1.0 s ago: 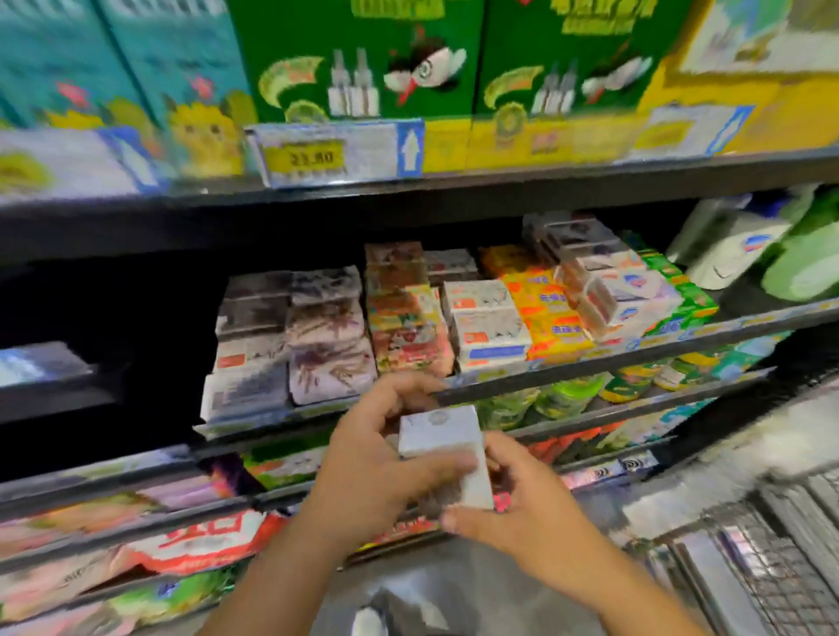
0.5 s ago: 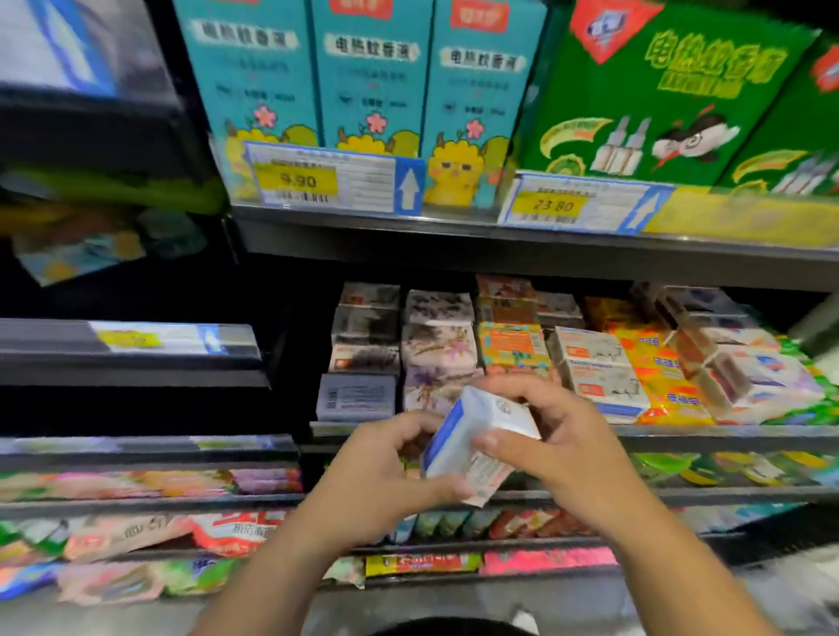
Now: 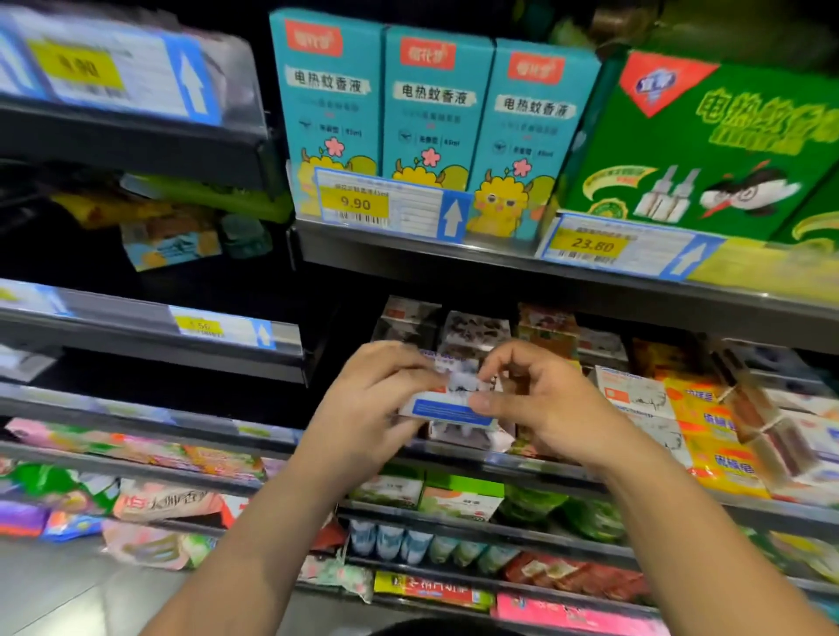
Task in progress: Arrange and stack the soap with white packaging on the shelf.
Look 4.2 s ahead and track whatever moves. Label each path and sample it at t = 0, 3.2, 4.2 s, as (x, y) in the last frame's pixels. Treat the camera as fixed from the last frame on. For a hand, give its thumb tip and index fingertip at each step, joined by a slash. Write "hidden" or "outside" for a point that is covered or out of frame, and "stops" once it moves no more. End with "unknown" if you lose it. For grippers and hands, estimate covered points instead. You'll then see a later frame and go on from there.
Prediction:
white Goat Soap box: (634, 392) (622, 388) (733, 489)
left hand: (430, 394)/(438, 369) (616, 422)/(590, 379) (622, 451)/(685, 388)
right hand: (464, 400)/(479, 382) (637, 424)/(640, 380) (752, 478)/(756, 469)

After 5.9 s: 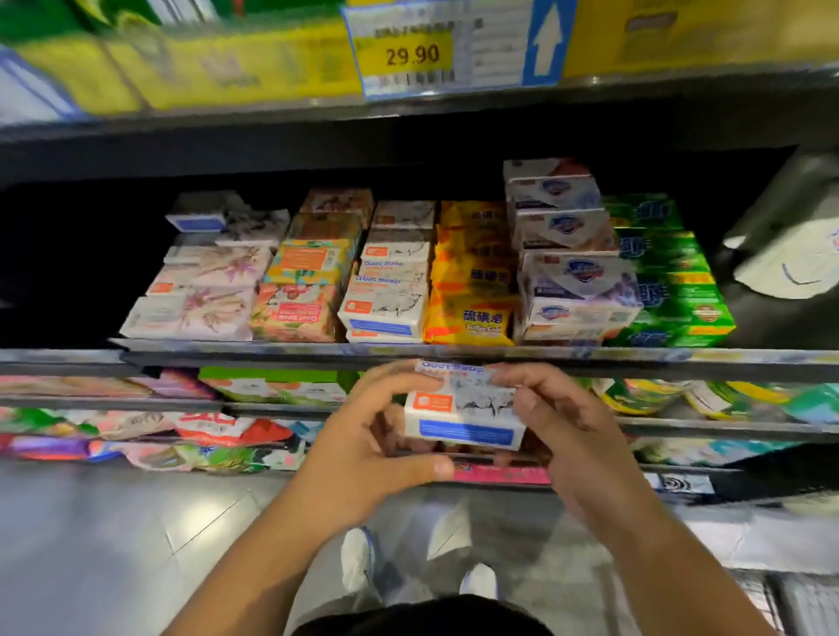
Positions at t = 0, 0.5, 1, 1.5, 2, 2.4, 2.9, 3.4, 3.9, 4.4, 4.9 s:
white Goat Soap box: (464, 409) (346, 370) (209, 364) (135, 356) (123, 341) (123, 305) (179, 270) (193, 241) stops
left hand: (454, 463)/(444, 387) (304, 387)/(313, 353) (156, 362)/(134, 289) (108, 399)/(105, 319) (18, 310)/(70, 309) (45, 322)/(30, 270) (157, 297)/(138, 253) (172, 306)/(142, 279) (173, 308)/(140, 276) (158, 286)/(163, 288) (283, 296)/(292, 250)
right hand: (509, 397)/(496, 379) (354, 391)/(352, 347) (152, 420)/(165, 344) (11, 367)/(36, 268) (74, 324)/(98, 309) (59, 321)/(68, 277) (126, 293)/(136, 245) (152, 243)/(172, 227) (158, 252)/(173, 245) (329, 276)/(336, 267) (360, 318)/(397, 266)

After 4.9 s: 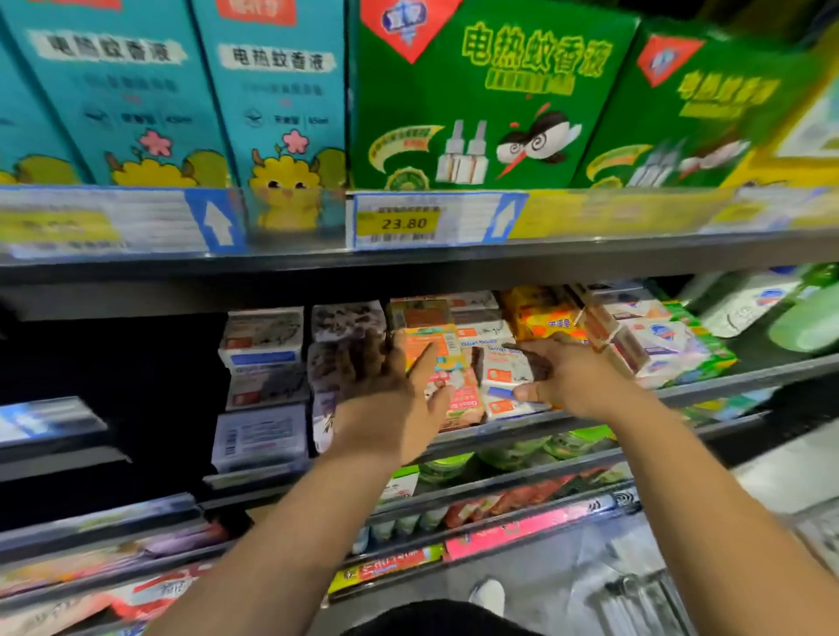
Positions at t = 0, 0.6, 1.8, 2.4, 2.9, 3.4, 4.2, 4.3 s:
white Goat Soap box: (509, 375) (533, 380) (768, 508) outside outside outside outside outside
left hand: (448, 384)/(433, 339) (452, 388)/(430, 352) (762, 544)/(724, 452) outside/(838, 485) (825, 565)/(808, 503) outside outside outside
right hand: (514, 395)/(519, 344) (533, 379)/(544, 361) (772, 497)/(771, 455) outside outside outside outside outside

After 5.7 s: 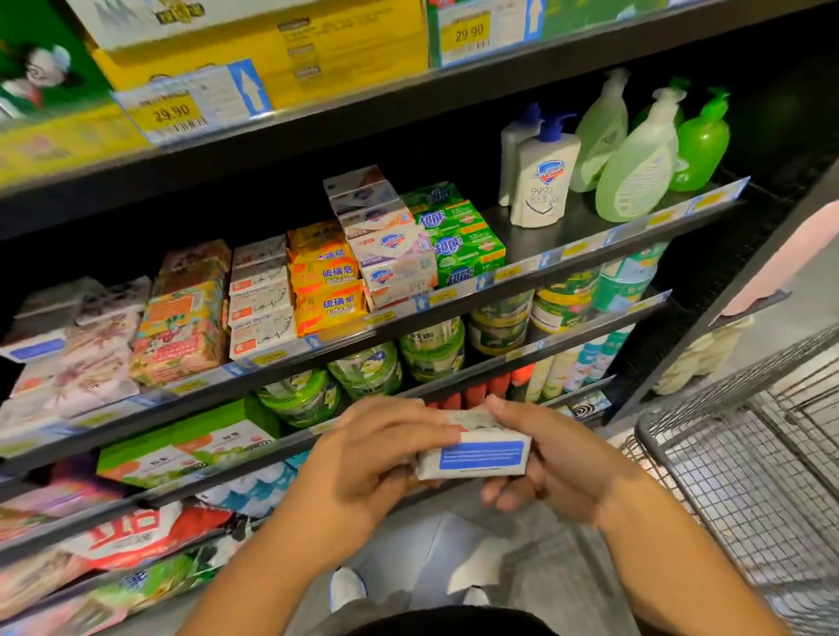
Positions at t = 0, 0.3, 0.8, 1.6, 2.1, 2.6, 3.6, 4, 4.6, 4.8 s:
white Goat Soap box: (475, 445) (376, 420) (167, 423) (16, 376) (24, 363) stops
left hand: (425, 456)/(453, 420) (372, 482)/(360, 385) (174, 460)/(149, 395) (8, 398)/outside (3, 380)/(19, 344) (96, 344)/(110, 325) (175, 335)/(183, 294) (188, 333)/(183, 295) (175, 332)/(182, 296) (179, 332)/(181, 295)
right hand: (482, 401)/(452, 428) (377, 425)/(377, 391) (158, 398)/(156, 380) (60, 354)/(86, 323) (56, 352)/(82, 320) (178, 302)/(167, 305) (272, 282)/(250, 237) (263, 291)/(239, 249) (256, 273)/(254, 241) (248, 258)/(247, 237)

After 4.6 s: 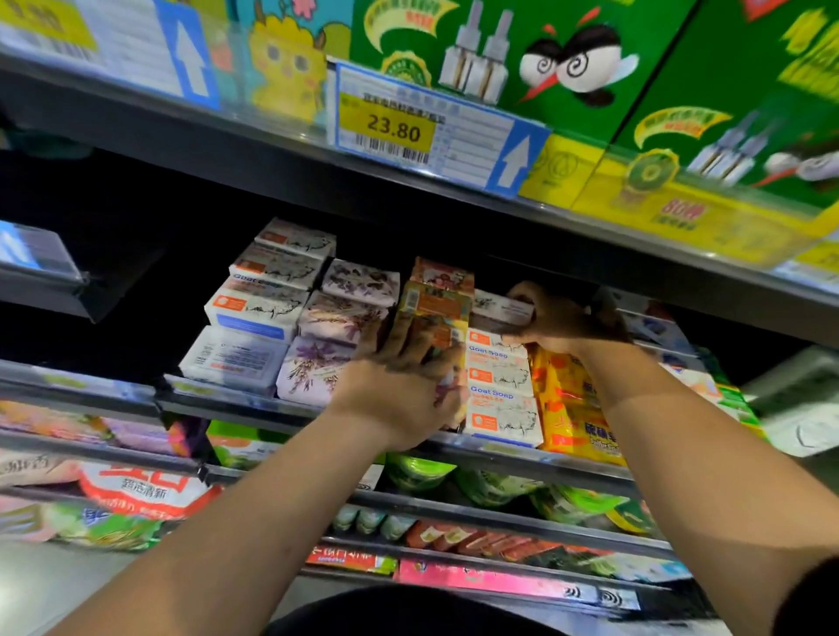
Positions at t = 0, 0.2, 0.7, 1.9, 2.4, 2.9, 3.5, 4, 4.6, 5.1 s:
white Goat Soap box: (501, 309) (504, 305) (545, 348) (655, 470) (658, 475) (670, 471) (681, 458) (598, 439) (485, 422) (346, 382)
left hand: (464, 384)/(461, 335) (462, 384)/(460, 333) (466, 385)/(463, 336) (670, 448)/(652, 422) (652, 513)/(664, 439) (698, 487)/(677, 440) (744, 485)/(684, 440) (650, 468)/(612, 375) (464, 458)/(434, 362) (313, 432)/(292, 336)
right hand: (508, 338)/(514, 301) (511, 321)/(514, 295) (565, 338)/(567, 354) (690, 495)/(674, 454) (755, 517)/(684, 453) (714, 470)/(714, 432) (730, 487)/(720, 443) (602, 482)/(630, 406) (516, 463)/(533, 364) (349, 409)/(391, 326)

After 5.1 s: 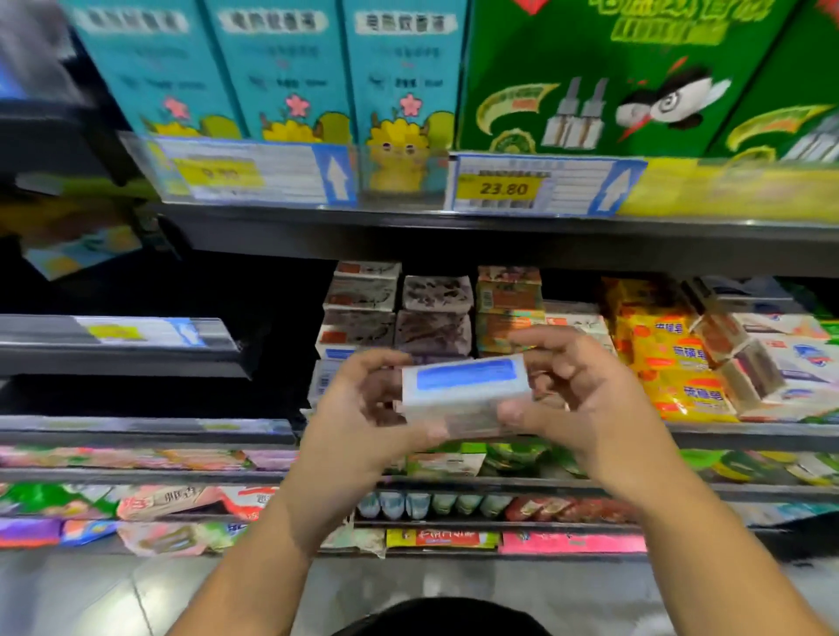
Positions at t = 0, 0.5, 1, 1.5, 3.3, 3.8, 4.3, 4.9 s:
white Goat Soap box: (467, 395) (427, 430) (399, 409) (349, 376) (342, 377) stops
white Goat Soap box: (574, 319) (574, 319) (574, 319) (574, 319) (574, 319) (574, 319) (573, 324) (619, 382)
left hand: (451, 443)/(412, 364) (394, 411)/(407, 404) (359, 430)/(360, 369) (310, 391)/(310, 364) (536, 353)/(517, 322) (545, 336)/(523, 304) (545, 349)/(517, 305) (521, 327)/(535, 315)
right hand: (489, 422)/(505, 343) (453, 408)/(451, 398) (407, 428)/(434, 400) (347, 391)/(358, 353) (585, 364)/(583, 293) (581, 358)/(575, 329) (580, 348)/(590, 297) (641, 382)/(641, 367)

